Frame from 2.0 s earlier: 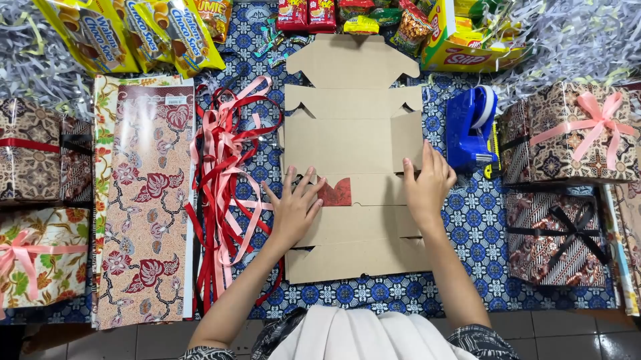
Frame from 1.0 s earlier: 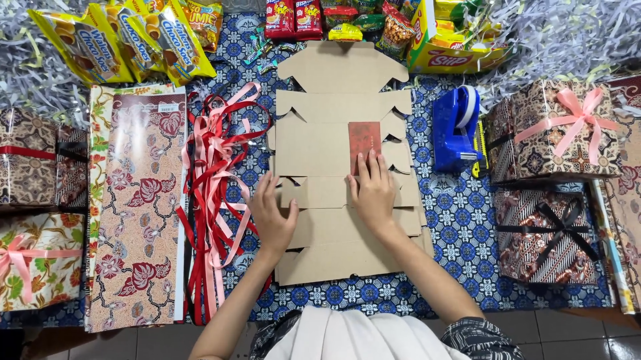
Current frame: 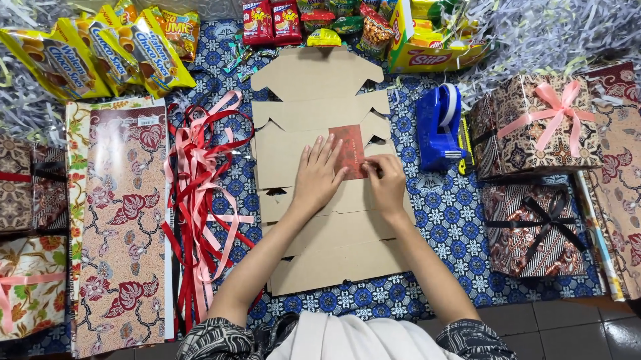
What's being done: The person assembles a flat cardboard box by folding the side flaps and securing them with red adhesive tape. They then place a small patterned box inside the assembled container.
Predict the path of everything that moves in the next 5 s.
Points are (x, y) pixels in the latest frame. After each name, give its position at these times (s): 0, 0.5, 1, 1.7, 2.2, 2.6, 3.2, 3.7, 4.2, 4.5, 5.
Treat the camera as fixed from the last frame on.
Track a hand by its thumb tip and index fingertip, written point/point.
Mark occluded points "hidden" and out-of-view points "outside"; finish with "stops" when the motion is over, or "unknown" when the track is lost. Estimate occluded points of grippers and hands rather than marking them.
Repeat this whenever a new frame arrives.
left hand: (349, 169)/(343, 142) (345, 168)/(342, 142) (344, 169)/(350, 148) (345, 169)/(348, 145) (346, 170)/(332, 138) (345, 171)/(335, 140) (344, 169)/(333, 138) (329, 164)/(333, 138) (336, 169)/(335, 140) (334, 164)/(336, 139) (333, 163)/(328, 133)
right hand: (364, 164)/(365, 160) (360, 169)/(362, 168) (353, 126)/(357, 126) (356, 136)/(364, 134) (356, 180)/(364, 179) (357, 145)/(358, 149) (356, 177)/(348, 165) (347, 146)/(344, 155) (346, 159)/(341, 143) (352, 178)/(347, 177) (340, 132)/(332, 126)

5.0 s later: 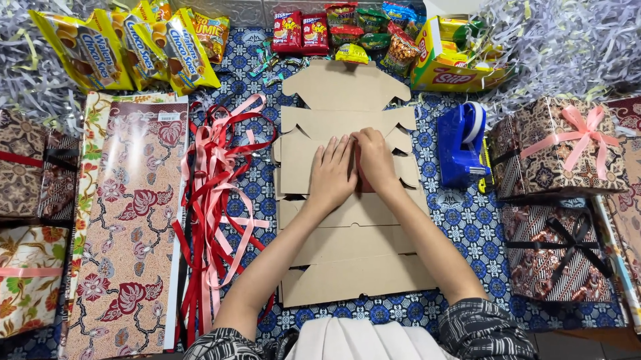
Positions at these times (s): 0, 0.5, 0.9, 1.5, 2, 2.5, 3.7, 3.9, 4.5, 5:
left hand: (355, 172)/(352, 142) (355, 171)/(354, 140) (354, 172)/(355, 144) (357, 170)/(356, 144) (357, 170)/(362, 146) (343, 163)/(348, 137) (289, 116)/(293, 135) (308, 128)/(324, 129) (328, 193)/(320, 183) (334, 221)/(325, 190)
right hand: (362, 143)/(355, 137) (366, 176)/(366, 178) (358, 140)/(357, 141) (377, 176)/(374, 185) (381, 155)/(372, 148) (349, 218)/(342, 220) (361, 180)/(365, 163) (361, 181)/(366, 163) (360, 180)/(365, 162) (344, 193)/(331, 186)

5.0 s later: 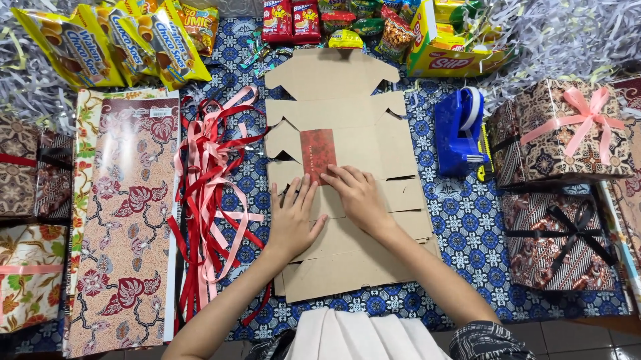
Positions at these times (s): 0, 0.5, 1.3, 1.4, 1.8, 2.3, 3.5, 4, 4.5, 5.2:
left hand: (327, 214)/(317, 182) (325, 215)/(315, 188) (324, 215)/(314, 187) (323, 215)/(315, 186) (323, 214)/(314, 184) (323, 214)/(315, 183) (322, 215)/(312, 183) (322, 216)/(302, 178) (313, 206)/(292, 174) (346, 152)/(337, 130)
right hand: (337, 185)/(324, 178) (316, 190)/(309, 178) (302, 146)/(300, 137) (301, 141)/(301, 135) (311, 169)/(305, 155) (312, 146)/(307, 153) (311, 135)/(301, 133) (324, 209)/(310, 195) (322, 203)/(327, 190) (369, 128)/(364, 109)

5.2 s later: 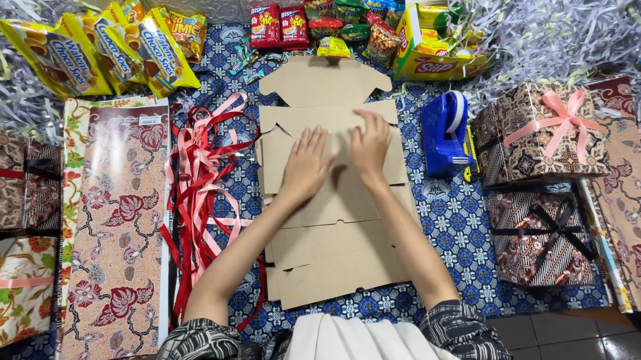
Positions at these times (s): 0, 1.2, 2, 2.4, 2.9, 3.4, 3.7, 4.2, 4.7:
left hand: (336, 156)/(327, 133) (352, 141)/(351, 112) stops
right hand: (358, 131)/(353, 113) (363, 117)/(359, 108) (362, 125)/(367, 126) (359, 115)/(365, 116) (358, 97)/(371, 101) (362, 112)/(371, 113) (364, 126)/(376, 126) (363, 118)/(371, 117) (360, 108)/(369, 110)

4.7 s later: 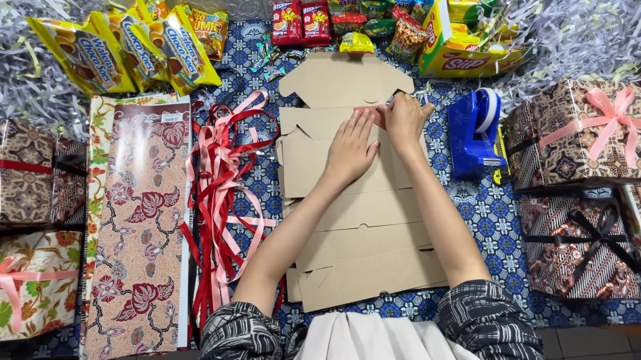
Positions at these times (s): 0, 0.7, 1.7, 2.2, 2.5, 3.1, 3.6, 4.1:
left hand: (377, 143)/(372, 116) (376, 142)/(357, 103) (334, 126)/(330, 112) (326, 111)/(317, 92) (331, 135)/(335, 125) (316, 148)/(312, 136) (316, 148)/(313, 138) (325, 153)/(314, 138)
right hand: (381, 108)/(392, 109) (377, 127)/(387, 131) (380, 114)/(383, 98) (382, 112)/(385, 97) (360, 121)/(352, 109) (342, 135)/(338, 124) (342, 134)/(337, 121) (329, 141)/(320, 134)

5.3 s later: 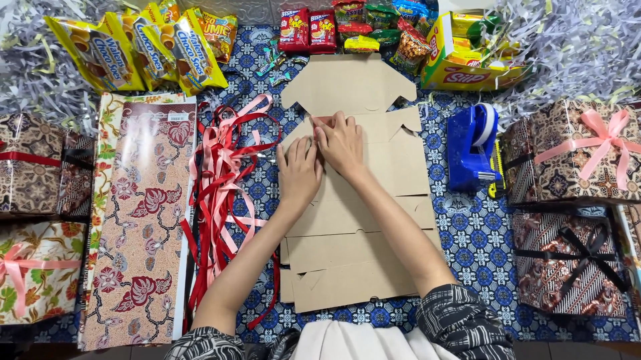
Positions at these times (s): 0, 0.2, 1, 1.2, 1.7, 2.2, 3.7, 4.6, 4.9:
flat brown cardboard box blank with red outer side: (353, 177) (353, 178) (357, 179) (357, 180) (356, 178) (356, 179) (359, 204) (356, 207) (355, 207)
left hand: (317, 161)/(315, 145) (318, 159)/(316, 140) (322, 161)/(321, 137) (322, 161)/(321, 138) (323, 162)/(320, 138) (322, 165)/(330, 141) (331, 232)/(314, 178) (326, 233)/(312, 192) (339, 218)/(338, 199)
right hand: (317, 131)/(313, 121) (315, 132)/(313, 117) (338, 141)/(334, 129) (342, 138)/(345, 123) (336, 131)/(352, 116) (345, 141)/(364, 107) (398, 173)/(411, 145) (370, 160)/(373, 145) (373, 162)/(372, 146)

